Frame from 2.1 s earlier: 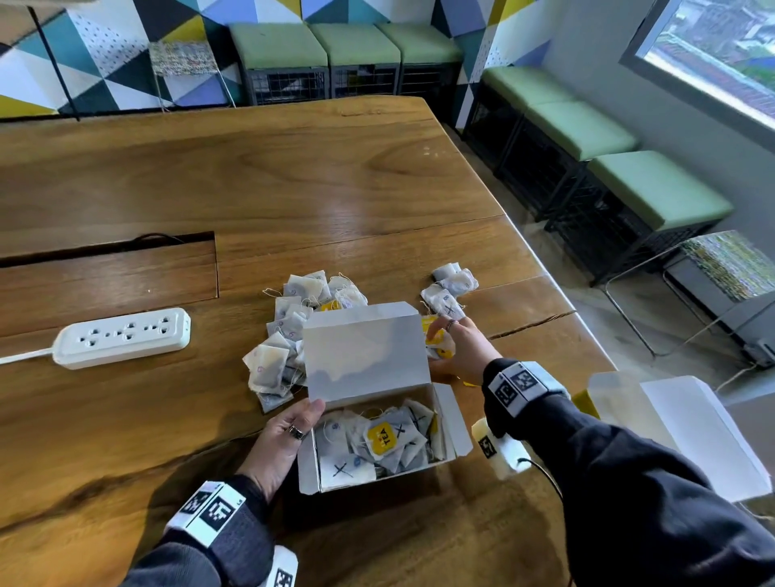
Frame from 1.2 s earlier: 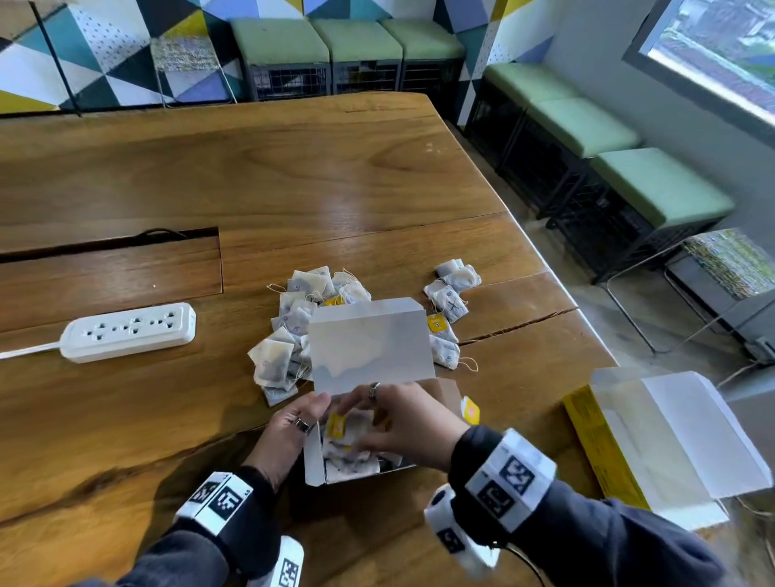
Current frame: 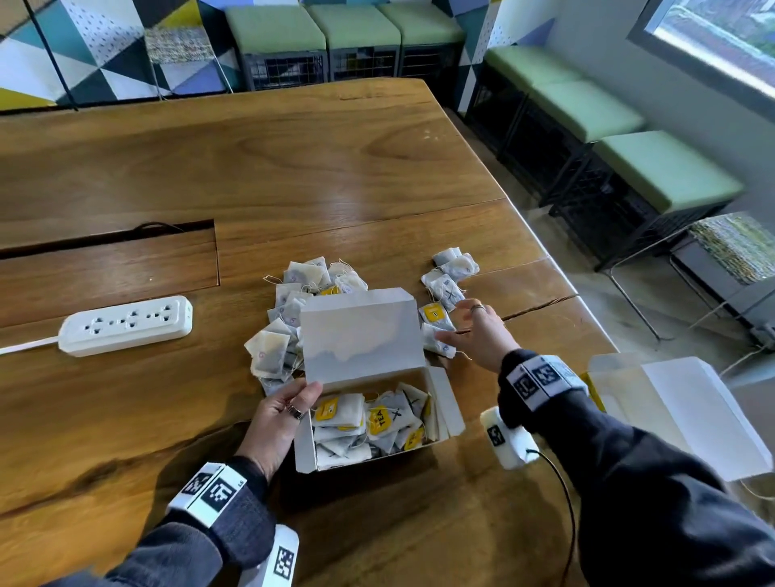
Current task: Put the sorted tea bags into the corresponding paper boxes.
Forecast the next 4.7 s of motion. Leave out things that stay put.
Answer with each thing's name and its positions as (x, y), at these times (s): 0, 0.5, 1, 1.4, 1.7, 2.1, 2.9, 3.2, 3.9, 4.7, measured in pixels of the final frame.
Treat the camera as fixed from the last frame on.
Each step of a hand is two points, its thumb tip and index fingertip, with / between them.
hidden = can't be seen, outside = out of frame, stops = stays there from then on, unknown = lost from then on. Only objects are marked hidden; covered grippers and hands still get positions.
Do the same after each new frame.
tea bags with yellow tags: (437, 327) (444, 323) (368, 396) (371, 402) stops
bunch of X-marked tea bags: (443, 288) (443, 288) (443, 288) (443, 288) (443, 288) (443, 290) (431, 286) (416, 344) (415, 339) (341, 443)
right hand: (435, 333)/(455, 310) (437, 340)/(438, 312) (390, 399)/(371, 378) (400, 433)/(384, 405) (413, 342)/(404, 345) (434, 290)/(467, 243) (429, 290)/(435, 289) (407, 358)/(413, 353) (408, 337)/(418, 318) (384, 323)/(388, 328)

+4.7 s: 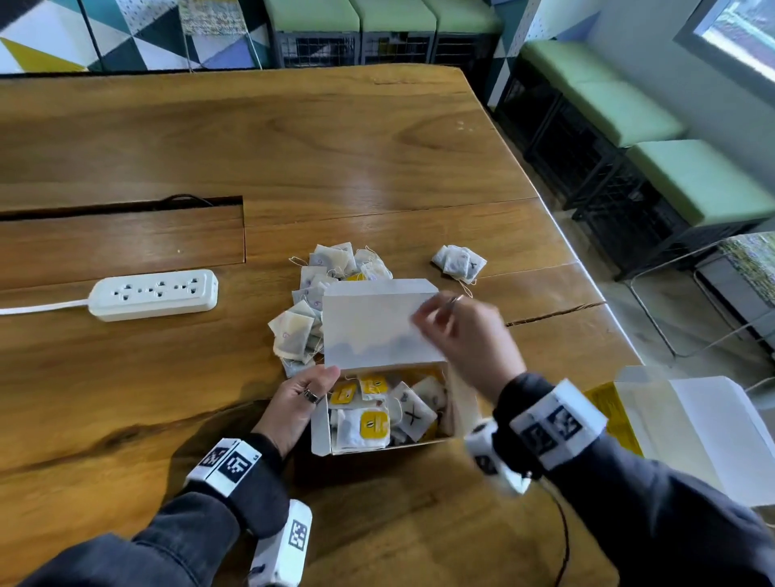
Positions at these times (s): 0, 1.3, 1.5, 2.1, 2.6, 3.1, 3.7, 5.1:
yellow box labelled Black Tea: (386, 385) (383, 383) (383, 383) (384, 384) (383, 383) (384, 383) (384, 386) (466, 405)
small bunch of white tea bags: (459, 263) (383, 389) (381, 395) (369, 402) (356, 400) (385, 406) (384, 408) hidden
left hand: (340, 372)/(354, 370) (345, 370)/(352, 376) (343, 369)/(353, 370) (338, 369)/(351, 370) (343, 369)/(355, 373) (337, 372)/(352, 368) (339, 370)/(350, 369) (444, 390)/(427, 353)
right hand: (414, 314)/(417, 319) (387, 396)/(386, 369) (394, 380)/(398, 360) (367, 405)/(372, 395) (357, 436)/(363, 420) (412, 384)/(406, 369) (433, 381)/(442, 367) (513, 408)/(490, 393)

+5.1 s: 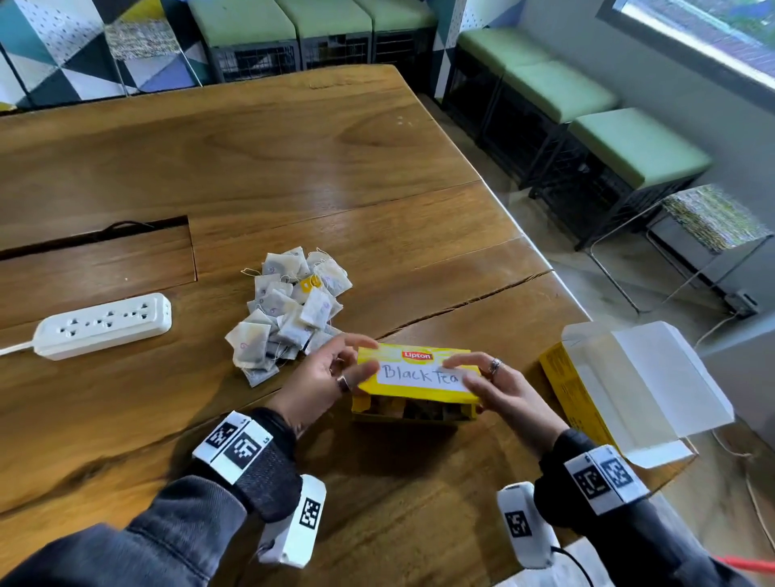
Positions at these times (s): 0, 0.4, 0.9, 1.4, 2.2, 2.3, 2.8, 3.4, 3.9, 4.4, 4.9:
yellow box labelled Black Tea: (415, 382) (414, 383) (406, 384) (495, 280) (526, 278) stops
yellow box labelled Green Tea: (621, 396) (621, 396) (621, 396) (621, 396) (624, 381) (612, 385) (414, 345) (342, 389) (331, 367) (148, 301) (150, 322)
handful of white tea bags: (315, 310) (315, 310) (315, 310) (315, 310) (315, 310) (315, 310) (315, 310) (315, 310) (315, 310) (315, 310) (303, 339)
left hand: (389, 371)/(378, 341) (382, 413)/(390, 351) (375, 421)/(388, 352) (407, 469)/(408, 371) (406, 468)/(407, 370) (414, 456)/(402, 368) (373, 353)/(364, 289) (307, 368)/(310, 335) (294, 356)/(295, 333) (100, 323)/(103, 310) (106, 335)/(108, 320)
right hand: (459, 378)/(444, 369) (441, 416)/(439, 355) (422, 428)/(414, 343) (494, 304)/(525, 260) (578, 421)/(590, 415) (592, 428)/(582, 419) (467, 434)/(431, 425) (400, 336)/(398, 331) (377, 326)/(375, 332) (311, 336)/(293, 306) (307, 359)/(304, 337)

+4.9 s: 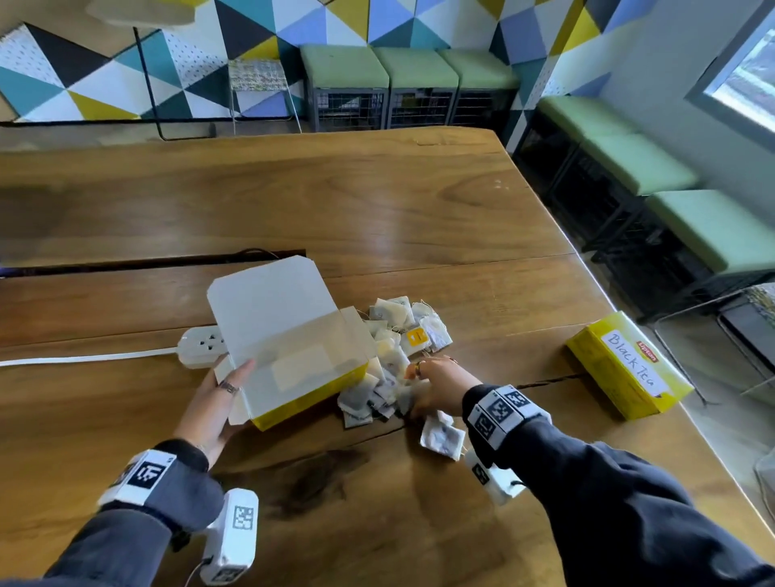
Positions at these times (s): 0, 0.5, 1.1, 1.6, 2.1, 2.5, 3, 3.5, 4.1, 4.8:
yellow box labelled Green Tea: (294, 355) (287, 365) (283, 376) (286, 378) (291, 381) (291, 384) (279, 370) stops
handful of white tea bags: (412, 390) (443, 372) (263, 402) (277, 406) (270, 422) (266, 402) stops
bunch of yellow-tagged tea bags: hidden hidden (448, 396) (448, 396) (448, 396) (460, 395) (474, 395) (437, 441) (447, 368) (417, 376)
left hand: (255, 359)/(252, 343) (248, 370)/(252, 365) (241, 374)/(254, 368) (249, 382)/(266, 375) (251, 379)/(263, 374) (247, 382)/(262, 375) (231, 380)/(244, 366) stops
right hand: (409, 409)/(406, 385) (434, 361)/(442, 356) (280, 379)/(288, 384) (308, 384)/(309, 365) (292, 421)/(272, 405) (332, 352)/(339, 368) (460, 405)/(473, 392) (429, 456)/(425, 421) (429, 388)/(461, 367) (398, 400)/(406, 379)

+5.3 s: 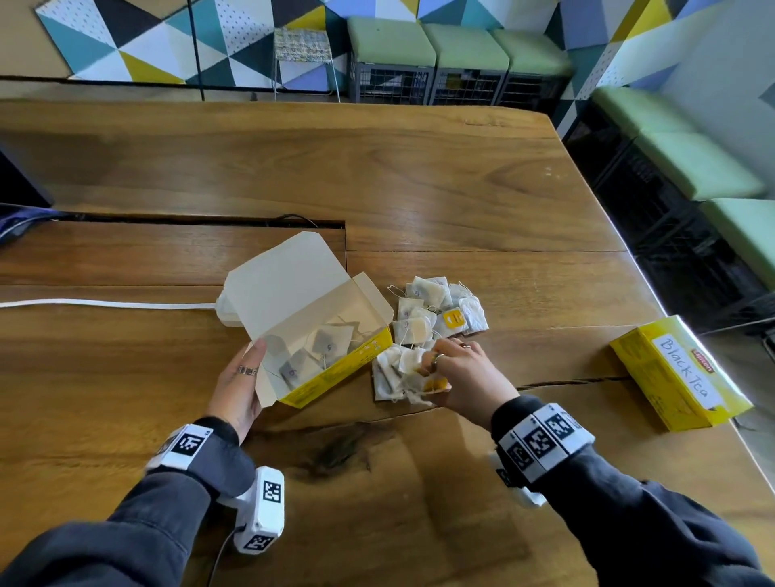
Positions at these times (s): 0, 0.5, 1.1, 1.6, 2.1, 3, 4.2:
bunch of yellow-tagged tea bags: (425, 376) (315, 357) (314, 364) (304, 360) stops
clump of white tea bags: (392, 374) (392, 374) (392, 374) (392, 374) (401, 378) (381, 399) (327, 338)
left hand: (262, 339)/(273, 330) (276, 345)/(288, 337) (275, 344)/(285, 336) (254, 339)/(267, 331) (262, 338)/(272, 330) (263, 341)/(273, 333) (272, 342)/(279, 335)
right hand: (421, 394)/(424, 375) (311, 351)/(323, 345) (373, 337)/(355, 333) (404, 332)/(421, 323) (383, 392)/(403, 356) (377, 403)/(382, 370) (351, 321)/(341, 319)

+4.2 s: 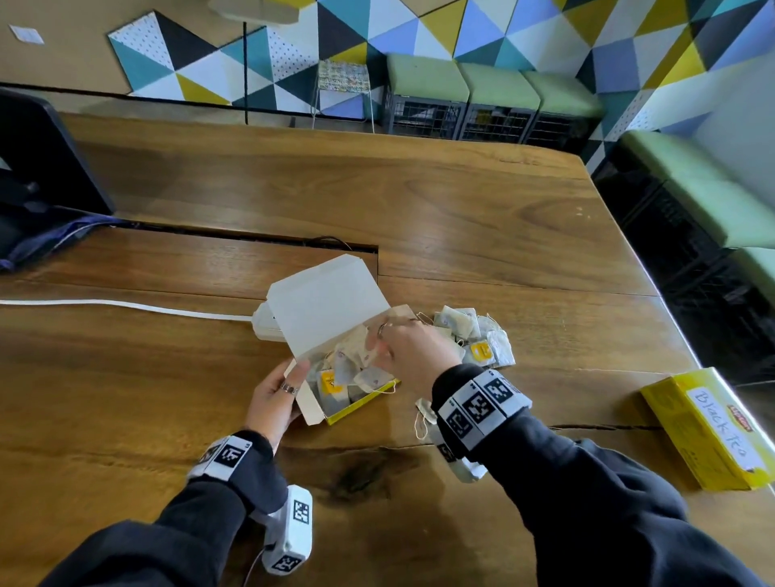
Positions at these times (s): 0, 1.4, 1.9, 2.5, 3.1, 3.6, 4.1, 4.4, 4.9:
clump of white tea bags: (366, 363) (382, 357) (382, 357) (382, 357) hidden hidden hidden hidden hidden
white tea bags with strings: (427, 414) (436, 403) (439, 375) (392, 335) (339, 373) stops
few white tea bags with a yellow tag: (490, 350) (490, 350) (490, 350) (490, 350) (490, 350) (485, 351) (491, 363) (514, 371) (483, 399)
right hand: (384, 346)/(374, 343) (447, 397)/(446, 386) (425, 371)/(445, 354) (382, 329)/(399, 325) (350, 360)/(352, 354) (472, 343)/(515, 317) (481, 366)/(504, 353) (502, 376)/(509, 373) (474, 414)/(484, 398)

